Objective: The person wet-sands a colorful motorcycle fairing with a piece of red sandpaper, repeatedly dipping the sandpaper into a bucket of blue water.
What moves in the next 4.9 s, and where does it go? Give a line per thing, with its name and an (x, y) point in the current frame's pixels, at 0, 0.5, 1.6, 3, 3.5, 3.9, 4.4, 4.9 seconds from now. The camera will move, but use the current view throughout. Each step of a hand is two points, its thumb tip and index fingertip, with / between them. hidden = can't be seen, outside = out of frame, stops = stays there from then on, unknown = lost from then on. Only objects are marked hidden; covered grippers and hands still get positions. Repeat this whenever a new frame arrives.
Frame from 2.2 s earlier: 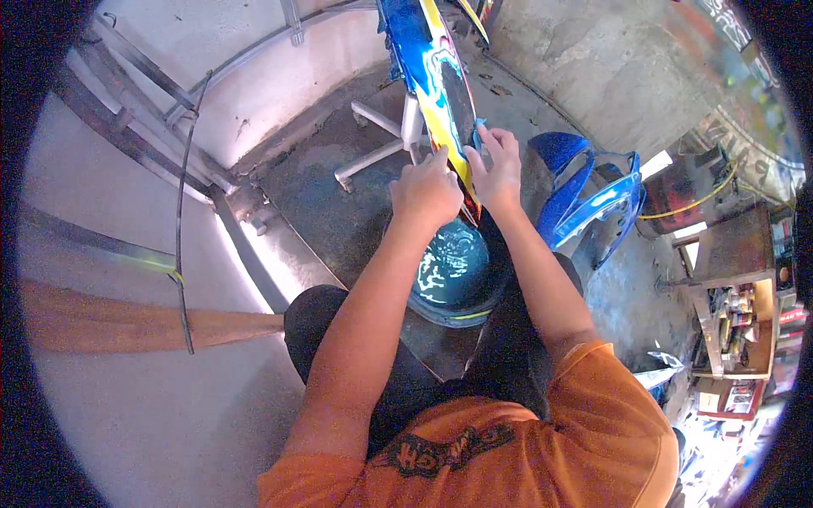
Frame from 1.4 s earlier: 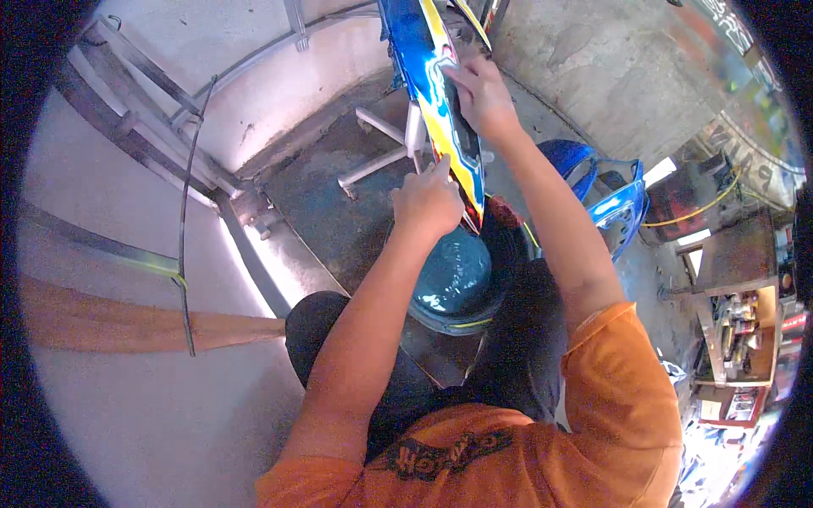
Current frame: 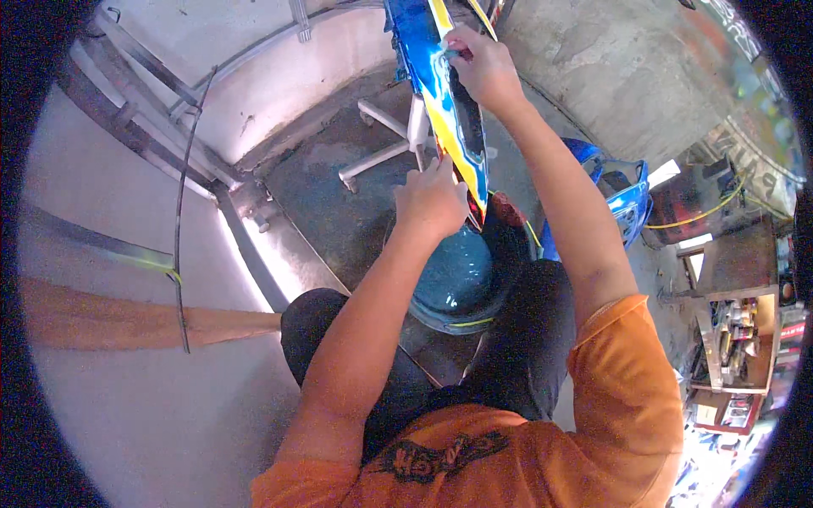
red sandpaper piece: (456, 50) hidden hidden (476, 69) (474, 58) (472, 50) (447, 158) (430, 232)
left hand: (463, 187)/(442, 159) (460, 186)/(447, 159) (457, 187)/(443, 157) (458, 173)/(448, 160) (463, 160)/(462, 153) (460, 157)/(460, 154) (442, 138)/(439, 143) (400, 131)/(379, 116)
right hand: (454, 56)/(450, 47) (475, 164)/(468, 156) (474, 197)/(466, 187) (473, 76)/(467, 67) (488, 197)/(480, 192) (474, 60)/(470, 50) (495, 217)/(487, 212) (427, 237)/(426, 232)

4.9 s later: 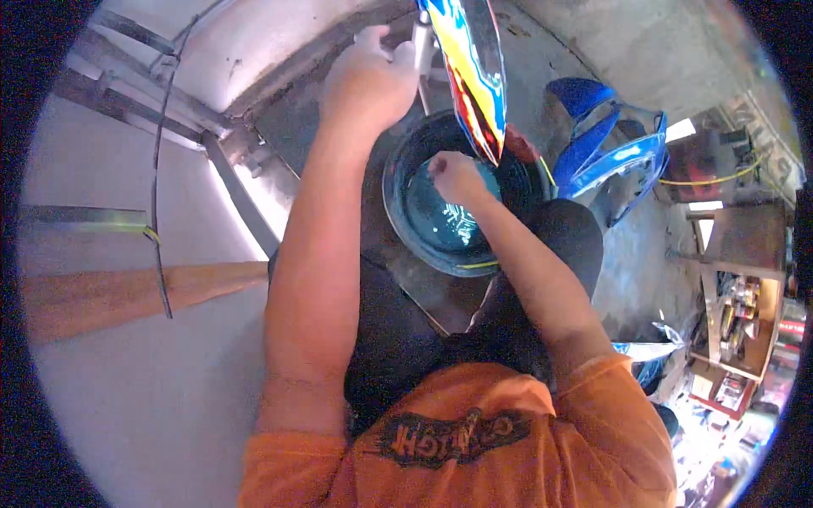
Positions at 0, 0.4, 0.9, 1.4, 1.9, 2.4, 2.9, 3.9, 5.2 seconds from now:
red sandpaper piece: (438, 165) hidden hidden hidden hidden hidden hidden (434, 198) (503, 101)
left hand: (407, 46)/(382, 34) (423, 71)/(402, 56) (450, 78)/(432, 55) (444, 74)/(425, 53) (448, 80)/(426, 60) (444, 75)/(415, 61) (461, 79)/(429, 59) (472, 88)/(435, 61) (471, 99)/(456, 94)
right hand: (435, 170)/(434, 165) (447, 197)/(451, 187) (441, 212)/(448, 204) (456, 217)/(459, 206) (445, 213)/(452, 205) (424, 212)/(422, 211) (441, 204)/(439, 202) (421, 195)/(416, 198) (529, 97)/(503, 82)

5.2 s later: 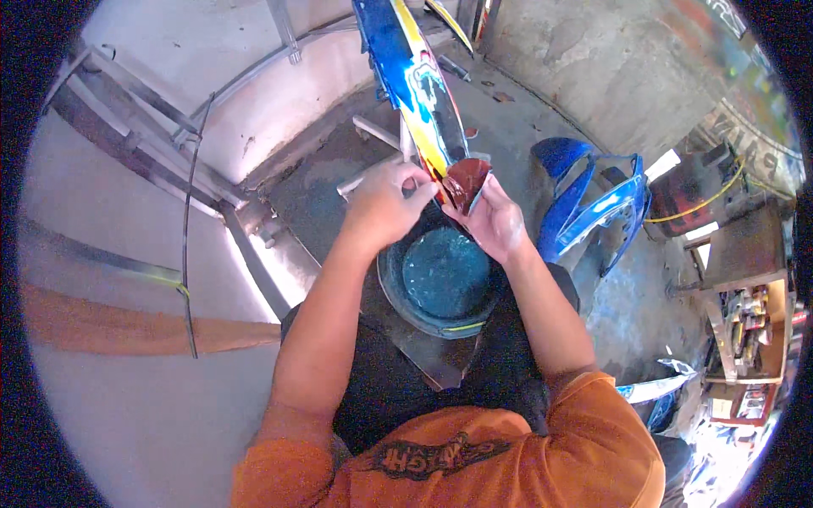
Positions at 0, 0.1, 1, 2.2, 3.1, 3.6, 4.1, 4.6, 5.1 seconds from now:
red sandpaper piece: (465, 182) (469, 182) (488, 188) (471, 198) (472, 197) (475, 193) (463, 129) (460, 112) (464, 92)
left hand: (432, 187)/(422, 183) (453, 195)/(444, 188) (468, 193)/(461, 185) (457, 199)/(449, 193) (459, 207)/(450, 202) (456, 200)/(446, 191) (454, 206)/(433, 168) (465, 225)/(447, 186) (468, 229)/(451, 188)
right hand: (487, 175)/(464, 164) (488, 177)/(464, 163) (497, 185)/(463, 162) (478, 193)/(478, 167) (478, 183)/(470, 181) (477, 183)/(470, 183) (458, 111)/(457, 117) (445, 100)/(454, 103) (445, 75)/(458, 82)

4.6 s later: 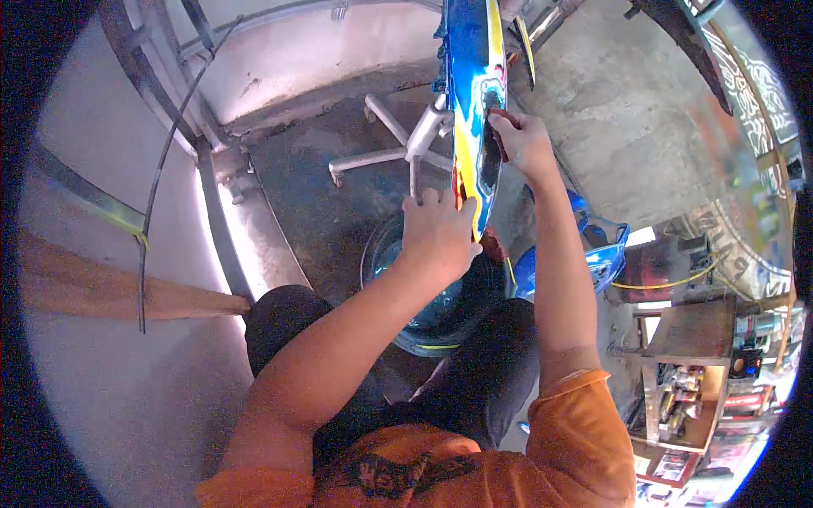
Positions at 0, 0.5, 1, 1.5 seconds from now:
red sandpaper piece: (499, 135) (510, 117) (502, 131) (494, 162)
right hand: (492, 118)/(494, 123) (501, 93)/(506, 105) (500, 112)/(500, 125) (491, 144)/(493, 154)

